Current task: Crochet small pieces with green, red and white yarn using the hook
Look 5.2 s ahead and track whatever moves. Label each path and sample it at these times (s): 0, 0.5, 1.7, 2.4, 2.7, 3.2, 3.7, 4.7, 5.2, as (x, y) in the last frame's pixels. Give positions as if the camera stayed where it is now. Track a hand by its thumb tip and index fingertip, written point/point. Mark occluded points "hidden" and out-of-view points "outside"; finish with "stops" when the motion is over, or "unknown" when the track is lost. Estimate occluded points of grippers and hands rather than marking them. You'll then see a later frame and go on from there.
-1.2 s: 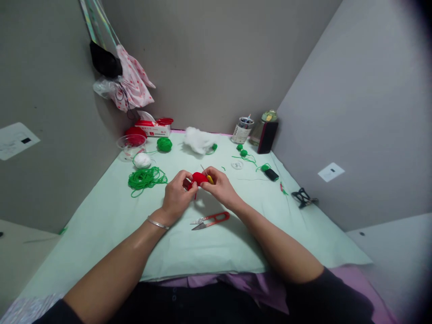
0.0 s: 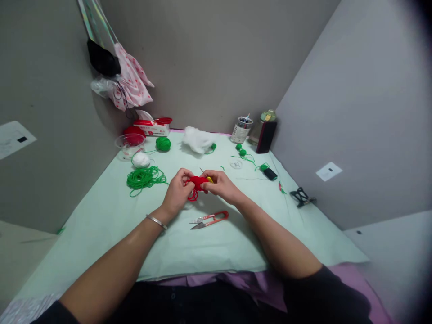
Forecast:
yellow-handled crochet hook: (210, 179) (209, 178) (212, 175) (214, 174) (210, 174) (211, 174) (209, 175) (218, 171) (222, 169)
small red crocheted piece: (200, 182) (199, 177) (200, 181) (200, 181) (196, 175) (201, 177) (200, 178) (244, 153) (164, 153)
left hand: (195, 184)/(193, 178) (194, 180)/(189, 175) (194, 180)/(194, 180) (195, 177)/(192, 177) (190, 171)/(191, 168) (195, 181)/(190, 179) (195, 182)/(190, 180) unknown
right hand: (203, 186)/(201, 185) (198, 182)/(201, 176) (203, 178)/(203, 179) (204, 178)/(207, 177) (201, 175)/(201, 172) (205, 180)/(203, 177) (200, 177)/(202, 175) (243, 150)/(244, 159) (208, 170)/(208, 174)

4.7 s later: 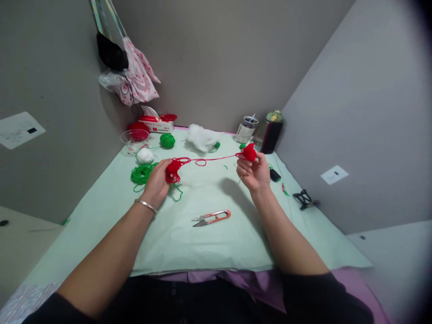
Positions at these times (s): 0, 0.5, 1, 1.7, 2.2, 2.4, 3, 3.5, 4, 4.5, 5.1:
yellow-handled crochet hook: (223, 170) (228, 168) (228, 167) (244, 169) (228, 171) (240, 165) (246, 163) (237, 169) (218, 176) (223, 173) (225, 171)
small red crocheted piece: (250, 153) (169, 150) stops
small loose ball of red yarn: hidden hidden (185, 171) (211, 180) (203, 181) (203, 181) (180, 168) (177, 167) stops
red yarn end with crochet stitches: hidden hidden (219, 171) (237, 171) (219, 173) (231, 160) (239, 156) (227, 159) (207, 177) stops
right hand: (250, 150)/(250, 159) (214, 168)/(214, 172) (220, 170)/(221, 171) (236, 169)/(237, 171) (216, 173)/(219, 176) (233, 156)/(236, 161) (240, 154)/(243, 157) (228, 160)/(228, 165) (205, 174)/(206, 179) (210, 170)/(210, 176) (213, 170)/(215, 177)

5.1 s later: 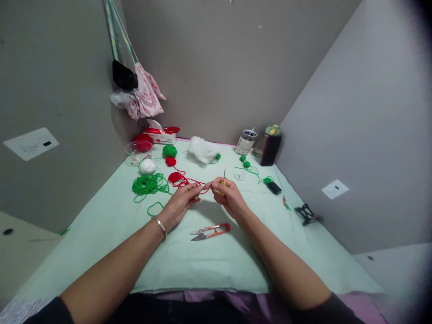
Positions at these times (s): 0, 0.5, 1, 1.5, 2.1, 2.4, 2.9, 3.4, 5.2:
yellow-handled crochet hook: (223, 184) (215, 190) (211, 194) (213, 190) (215, 189) stops
left hand: (202, 185)/(203, 183) (203, 187)/(203, 185) (207, 192)/(208, 189) (206, 191)/(207, 189) (204, 189)/(205, 185) (206, 191)/(207, 186) (204, 190)/(204, 185) (208, 193)/(207, 192) (206, 192)/(205, 186)
right hand: (211, 183)/(213, 189) (201, 195)/(203, 195) (199, 201)/(205, 201) (203, 189)/(209, 194) (204, 187)/(208, 193) stops

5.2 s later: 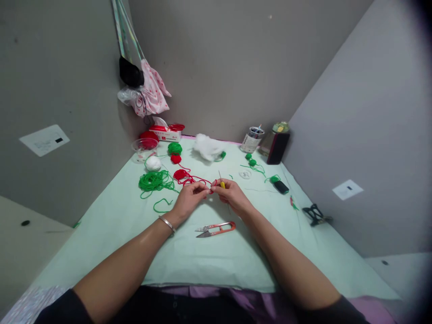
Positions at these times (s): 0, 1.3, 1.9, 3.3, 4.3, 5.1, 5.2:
yellow-handled crochet hook: (223, 185) (264, 200) (258, 223) (253, 220) (262, 227) stops
red yarn end with crochet stitches: (211, 186) (213, 206) (214, 219) (219, 228) (228, 231) (225, 229) (225, 228)
left hand: (211, 190)/(211, 184) (214, 204)/(210, 207) (216, 214)/(212, 219) (219, 220)/(219, 227) (224, 230)/(235, 218) (225, 227)/(229, 214) (227, 228)/(228, 213)
right hand: (210, 188)/(215, 188) (283, 186)/(257, 192) (240, 218)/(231, 217) (242, 217)/(231, 222) (251, 224)/(241, 227) (247, 223)/(235, 226) (244, 224)/(234, 225)

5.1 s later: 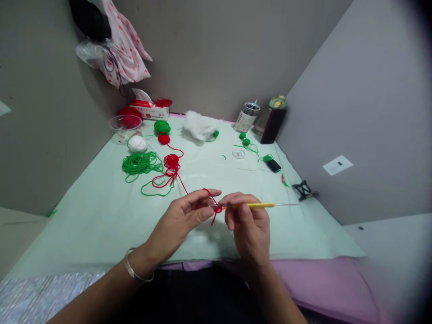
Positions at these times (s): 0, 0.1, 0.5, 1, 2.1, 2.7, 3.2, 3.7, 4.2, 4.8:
yellow-handled crochet hook: (257, 205) (256, 207) (237, 241) (241, 231) (257, 206) (247, 235) (255, 215) (261, 209) (254, 213) (247, 225)
left hand: (218, 206)/(221, 193) (220, 207)/(220, 192) (223, 209)/(218, 185) (221, 207)/(218, 186) (216, 203)/(217, 187) (216, 203)/(217, 189) (219, 203)/(219, 189) (214, 198)/(216, 188) (222, 204)/(221, 189) (220, 203)/(213, 181)
right hand: (241, 201)/(228, 205) (238, 202)/(226, 204) (221, 213)/(217, 205) (225, 208)/(219, 200) (234, 201)/(226, 199) (227, 215)/(219, 206) (229, 207)/(220, 203) (244, 202)/(234, 201) (229, 207)/(220, 203) (226, 208)/(217, 203)

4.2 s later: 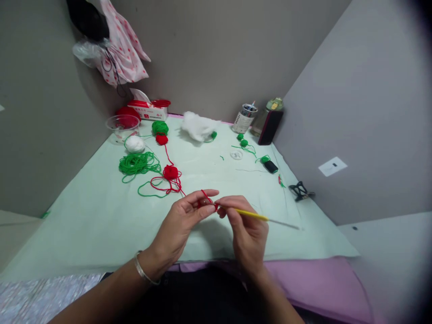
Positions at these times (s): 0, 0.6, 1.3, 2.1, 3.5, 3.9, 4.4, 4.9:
yellow-handled crochet hook: (250, 214) (243, 226) (237, 243) (229, 241) (252, 204) (252, 208) (252, 202) (253, 201)
left hand: (218, 205)/(218, 190) (217, 204)/(210, 182) (216, 205)/(213, 186) (217, 204)/(219, 193) (218, 208)/(218, 192) (218, 207)/(217, 193) (214, 202)/(211, 185) (216, 203)/(218, 189)
right hand: (226, 208)/(217, 204) (222, 209)/(214, 204) (221, 219)/(212, 211) (220, 216)/(212, 207) (237, 200)/(229, 201) (230, 204)/(220, 202) (235, 200)/(227, 201) (236, 200)/(229, 201)

